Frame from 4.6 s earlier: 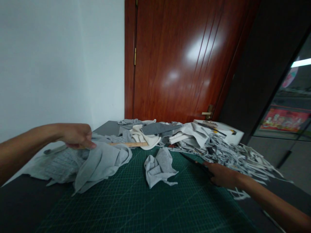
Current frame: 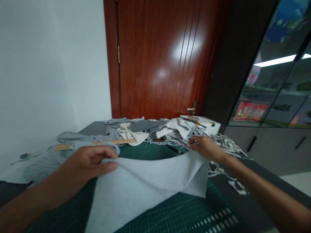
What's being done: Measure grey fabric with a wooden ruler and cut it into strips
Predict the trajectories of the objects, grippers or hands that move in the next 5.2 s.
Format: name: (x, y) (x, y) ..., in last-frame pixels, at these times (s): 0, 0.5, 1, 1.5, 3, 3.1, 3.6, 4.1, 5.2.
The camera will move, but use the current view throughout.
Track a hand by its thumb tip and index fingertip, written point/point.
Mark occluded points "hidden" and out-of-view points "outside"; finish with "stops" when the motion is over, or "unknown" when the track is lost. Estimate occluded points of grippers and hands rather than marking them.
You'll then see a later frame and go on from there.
light grey fabric panel: (148, 181) (163, 157) (145, 204) (145, 196) (141, 193) (140, 192) (141, 193) (142, 195) (135, 189)
right hand: (187, 146)/(187, 149) (219, 121)/(215, 125) (174, 151)/(172, 151) (150, 190)/(149, 170) unknown

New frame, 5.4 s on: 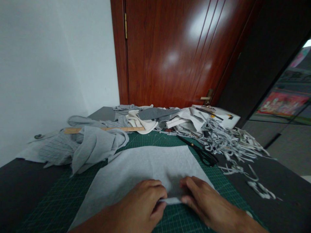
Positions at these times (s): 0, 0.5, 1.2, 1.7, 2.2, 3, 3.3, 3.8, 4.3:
light grey fabric panel: (146, 177) (146, 176) (148, 178) (148, 182) (148, 185) (153, 192) (154, 190) (154, 189) (153, 183)
left hand: (164, 204)/(163, 212) (161, 221)/(164, 206) (159, 208)/(157, 225) (154, 220)/(163, 217) (157, 232)/outside (156, 205)/(165, 201) (158, 201)/(165, 173) (154, 165)/(157, 164) (155, 160)/(153, 146)
right hand: (181, 200)/(180, 194) (181, 193)/(184, 202) (179, 205)/(182, 208) (184, 206)/(184, 218) (171, 230)/(171, 224) outside outside outside outside/(167, 228)

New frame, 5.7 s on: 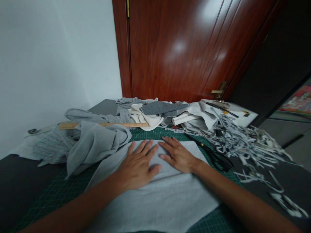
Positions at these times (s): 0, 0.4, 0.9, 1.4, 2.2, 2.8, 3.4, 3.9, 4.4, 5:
light grey fabric panel: (155, 183) (154, 181) (152, 178) (152, 176) (153, 177) (152, 179) (152, 178) (156, 180) stops
left hand: (159, 166)/(158, 147) (157, 162)/(157, 145) outside (151, 223)/(164, 229) (156, 217)/(160, 228) outside unknown
right hand: (161, 156)/(159, 143) (157, 179)/(156, 151) (156, 177)/(157, 153) (157, 177)/(157, 153) (156, 178)/(157, 153) (156, 177)/(157, 153) (157, 177)/(158, 153) (157, 178)/(157, 153) (156, 177)/(157, 152) (162, 174)/(162, 151)

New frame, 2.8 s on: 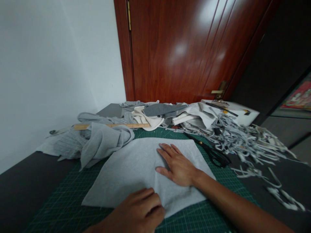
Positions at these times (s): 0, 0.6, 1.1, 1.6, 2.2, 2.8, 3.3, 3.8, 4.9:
wooden ruler: (113, 126) (113, 126) (113, 126) (113, 126) (113, 126) (113, 126) (132, 110) (159, 174) (158, 174)

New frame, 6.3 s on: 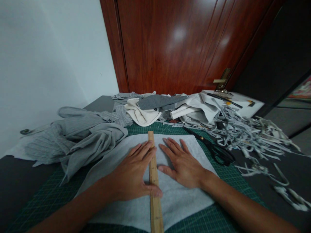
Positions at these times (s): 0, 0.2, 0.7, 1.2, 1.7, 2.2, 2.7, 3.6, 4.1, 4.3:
wooden ruler: (154, 177) (154, 178) (153, 178) (154, 177) (152, 167) stops
left hand: (162, 201)/(158, 151) (162, 200)/(158, 151) (159, 198)/(157, 151) (158, 197)/(156, 147) (151, 194)/(153, 144) (150, 193)/(152, 143) (153, 198)/(155, 144) (152, 196)/(154, 145) (152, 197)/(155, 144) (153, 195)/(156, 144)

